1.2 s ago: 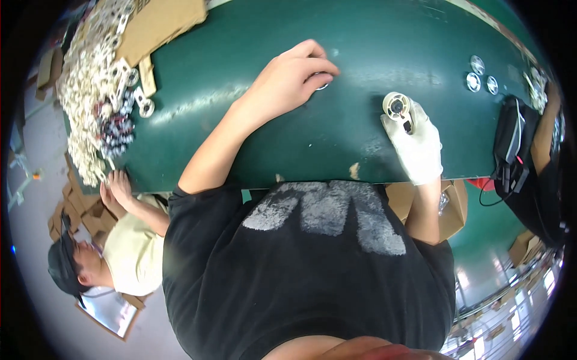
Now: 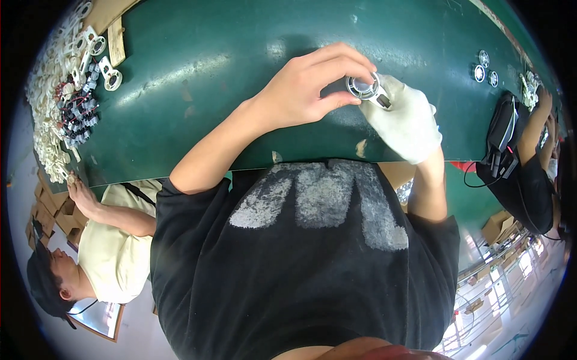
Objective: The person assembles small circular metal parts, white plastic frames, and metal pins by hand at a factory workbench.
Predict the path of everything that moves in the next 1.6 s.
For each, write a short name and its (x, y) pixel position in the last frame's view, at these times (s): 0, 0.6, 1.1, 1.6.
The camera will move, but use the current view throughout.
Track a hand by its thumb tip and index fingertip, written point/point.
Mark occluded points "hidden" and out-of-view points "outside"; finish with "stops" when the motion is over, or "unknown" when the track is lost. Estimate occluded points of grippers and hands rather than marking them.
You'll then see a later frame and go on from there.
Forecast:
round metal disc: (362, 85) outside hidden hidden
white plastic frame: (375, 94) (359, 88) hidden hidden
left hand: (352, 100)/(369, 82) (363, 100)/(379, 86) outside (122, 76)/(104, 78)
right hand: (366, 98)/(374, 93) (353, 102)/(349, 83) (394, 76)/(384, 68) (414, 59)/(415, 49)

